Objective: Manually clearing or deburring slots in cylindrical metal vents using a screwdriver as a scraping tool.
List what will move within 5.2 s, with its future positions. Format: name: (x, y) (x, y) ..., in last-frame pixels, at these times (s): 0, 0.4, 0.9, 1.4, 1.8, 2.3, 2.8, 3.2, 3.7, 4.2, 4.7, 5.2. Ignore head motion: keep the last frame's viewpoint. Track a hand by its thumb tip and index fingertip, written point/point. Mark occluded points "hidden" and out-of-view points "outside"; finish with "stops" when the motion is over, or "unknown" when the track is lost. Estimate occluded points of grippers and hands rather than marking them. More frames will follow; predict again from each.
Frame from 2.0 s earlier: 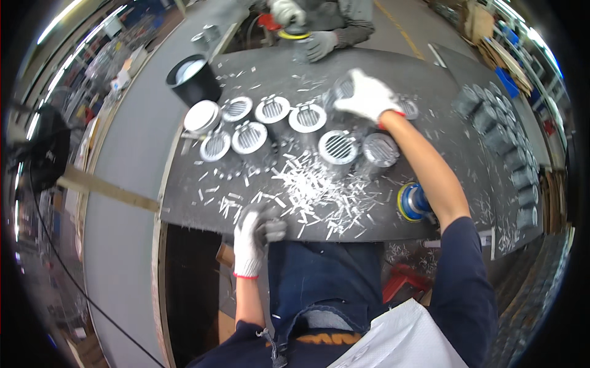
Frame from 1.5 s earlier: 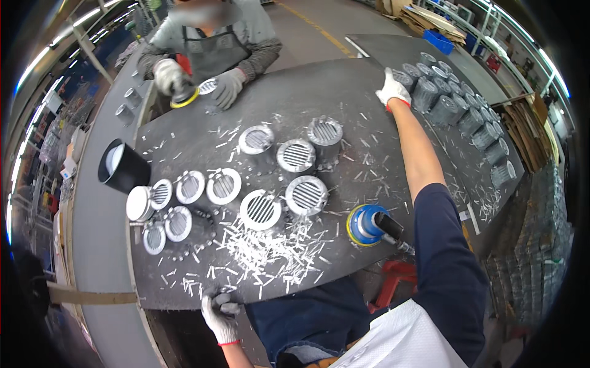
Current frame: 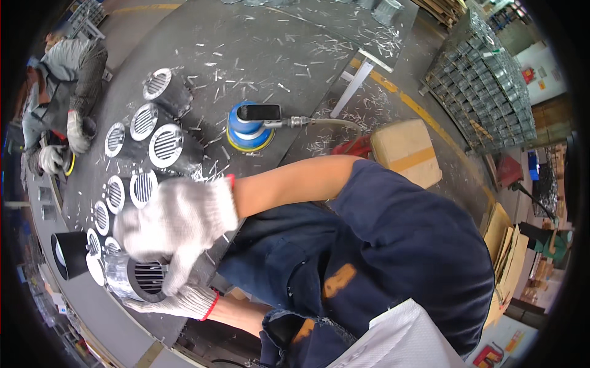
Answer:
cylindrical slotted metal vent: (136, 274) (162, 255) (168, 238) (175, 237) (165, 235) (166, 240) (166, 239) (161, 221) (168, 233) (174, 233) (173, 234) (164, 240)
yellow-handled screwdriver: hidden (202, 212) (171, 191) (147, 215) (175, 215) (196, 206) (162, 208) (181, 206) (197, 205) (187, 191) (194, 186) (185, 211)
left hand: (131, 304)/(119, 280) (164, 294)/(156, 274) (152, 276)/(152, 236) (156, 272)/(150, 237) (147, 280)/(146, 231) (158, 287)/(154, 243) (155, 281)/(152, 242) (143, 299)/(146, 241) (146, 283)/(144, 241) (154, 275)/(153, 244) (155, 270)/(149, 248) (152, 291)/(144, 245)
right hand: (174, 283)/(151, 251) (205, 219)/(188, 212) (145, 177)/(126, 134) (128, 215)/(95, 167) (160, 225)/(131, 144) (187, 208)/(170, 141) (182, 220)/(150, 200) (160, 253)/(138, 200) (167, 178)/(150, 169) (152, 151)/(144, 138) (179, 184)/(162, 128) (170, 202)/(141, 161)

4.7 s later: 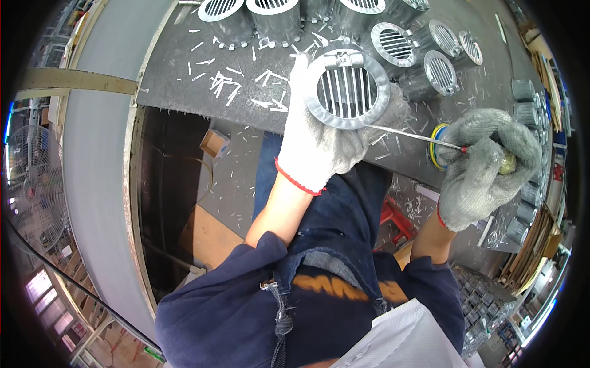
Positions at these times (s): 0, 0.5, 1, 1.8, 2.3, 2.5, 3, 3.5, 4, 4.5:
cylindrical slotted metal vent: (346, 86) (334, 73) (349, 83) outside stops
cylindrical slotted metal vent: hidden hidden hidden hidden (527, 138) (529, 138) (527, 144) (508, 158) (506, 148) (474, 68)
left hand: (292, 66)/(343, 62) (266, 69)/(330, 49) (289, 74)/(312, 60) (309, 101)/(316, 91) (317, 105)/(318, 98) (319, 103)/(319, 96) (328, 105)/(326, 95) (334, 106)/(332, 95) (344, 104)/(350, 95) (435, 77)/(451, 68)
right hand: (473, 141)/(513, 130) (486, 155)/(515, 128) (318, 148)/(392, 58) outside (522, 138)/(534, 144) (526, 132)/(534, 140) (526, 132)/(529, 145) (516, 157)/(533, 162) (510, 140)/(524, 152) (464, 114)/(528, 92)

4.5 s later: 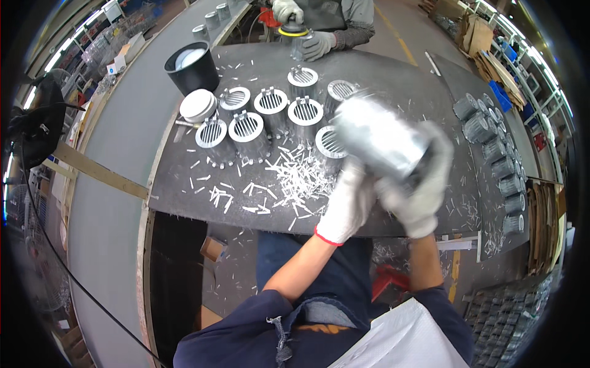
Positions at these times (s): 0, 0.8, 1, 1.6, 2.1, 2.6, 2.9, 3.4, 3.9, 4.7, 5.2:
cylindrical slotted metal vent: (381, 136) (303, 178) (296, 181) (294, 183) (298, 181) (298, 177) (296, 174) (307, 172) (314, 159) (310, 177) (312, 178)
yellow-handled screwdriver: hidden (375, 186) (372, 193) (373, 196) (387, 206) (337, 222) (338, 215) (339, 207) (394, 184) (401, 190) (379, 186)
left hand: (351, 160)/(371, 143) (269, 179)/(312, 160) (261, 180)/(301, 162) (260, 183)/(298, 159) (266, 180)/(295, 159) (265, 175)/(308, 156) (268, 170)/(288, 152) (270, 166)/(283, 149) (271, 160)/(321, 143) (274, 175)/(309, 162) (274, 174)/(311, 160)
right hand: (383, 172)/(425, 125) (365, 184)/(367, 174) (374, 184)/(373, 175) (373, 190)/(373, 180) (437, 214)/(413, 191) (314, 226)/(327, 211) (406, 193)/(411, 172) (335, 182)/(332, 160) (402, 169)/(409, 142) (435, 188)/(447, 164) (416, 176)/(443, 136)

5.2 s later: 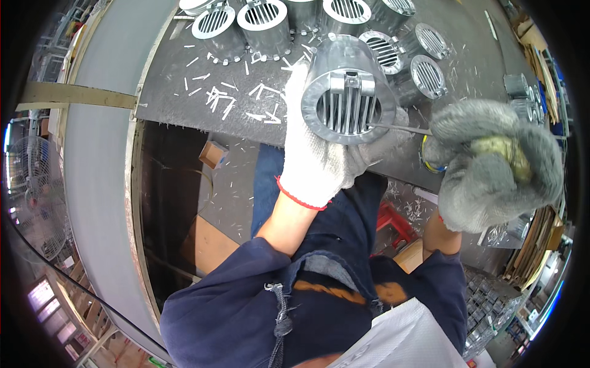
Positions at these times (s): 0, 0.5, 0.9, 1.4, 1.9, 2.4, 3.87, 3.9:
cylindrical slotted metal vent: (348, 90) (360, 95) (358, 98) (363, 94) (360, 98) (357, 104) (337, 73) (337, 73)
yellow-handled screwdriver: (452, 137) (421, 142) (480, 170) (467, 185) (433, 139) (455, 108) (433, 112) (428, 111)
left hand: (295, 75)/(352, 67) (315, 78)/(370, 79) (300, 85)/(356, 77) (299, 83)/(365, 73) (306, 85)/(367, 77) (308, 87)/(362, 79) (336, 96)/(305, 43) (336, 96)/(304, 42)
right hand: (506, 152)/(545, 123) (438, 142)/(470, 111) (515, 190)/(541, 189) (510, 210)/(541, 202) (410, 167)/(451, 115) (473, 109)/(519, 86) (423, 142)/(462, 85) (413, 150)/(444, 87)

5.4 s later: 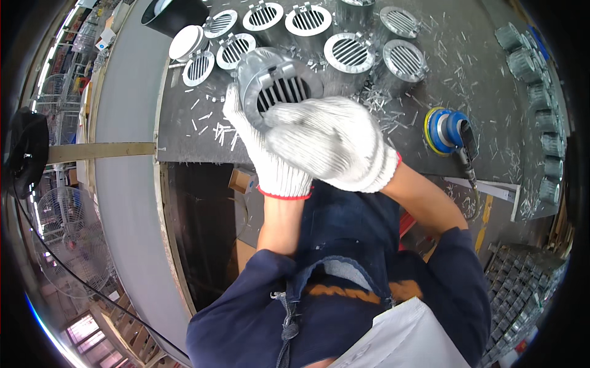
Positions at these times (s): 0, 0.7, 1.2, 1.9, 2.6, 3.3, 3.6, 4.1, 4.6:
cylindrical slotted metal vent: (277, 90) (246, 87) (226, 62) (268, 85) (262, 20) outside stops
cylindrical slotted metal vent: hidden hidden hidden hidden hidden (528, 63) (526, 62) (529, 68) (522, 107)
yellow-handled screwdriver: hidden (426, 133) (443, 139) (439, 109) (314, 43) hidden hidden hidden hidden
left hand: (234, 97)/(256, 71) (207, 87)/(224, 68) (275, 72)/(170, 48) (256, 85)/(267, 66) (261, 61)/(276, 48) (334, 152)/(333, 148) (333, 158)/(328, 153) (329, 151)/(318, 151) (331, 145)/(329, 136)
right hand: (298, 150)/(284, 133) (458, 165)/(497, 132) (470, 155)/(513, 136) (445, 101)/(469, 73) (266, 60)/outside outside (507, 66)/(527, 59) (505, 52)/(522, 60) (506, 86)/(520, 93)

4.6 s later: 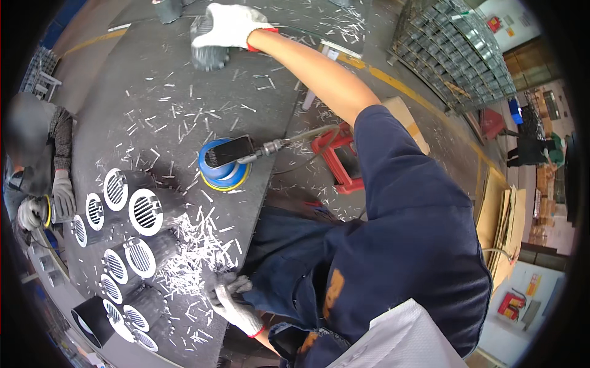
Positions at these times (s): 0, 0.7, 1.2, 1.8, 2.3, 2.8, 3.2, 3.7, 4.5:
cylindrical slotted metal vent: (209, 44) (190, 60) (146, 333) (164, 351) (169, 355) (174, 357) (173, 341) (178, 355) (176, 331)
yellow-handled screwdriver: hidden hidden (177, 307) (185, 264) (164, 274) (173, 337) (196, 342) (194, 258) hidden
left hand: (217, 283)/(212, 274) (194, 317)/(188, 301) (153, 347)/(134, 307) (167, 331)/(150, 301) (166, 330)/(153, 292) (169, 339)/(158, 300) (173, 329)/(164, 304) (190, 345)/(169, 325) (177, 333)/(167, 297)
right hand: (197, 46)/(215, 20) (180, 72)/(194, 23) (185, 337)/(132, 298) (151, 253)/(145, 241) (148, 290)/(106, 234) (176, 334)/(157, 341) (225, 346)/(198, 349) (217, 264)/(174, 206) (242, 317)/(220, 322)

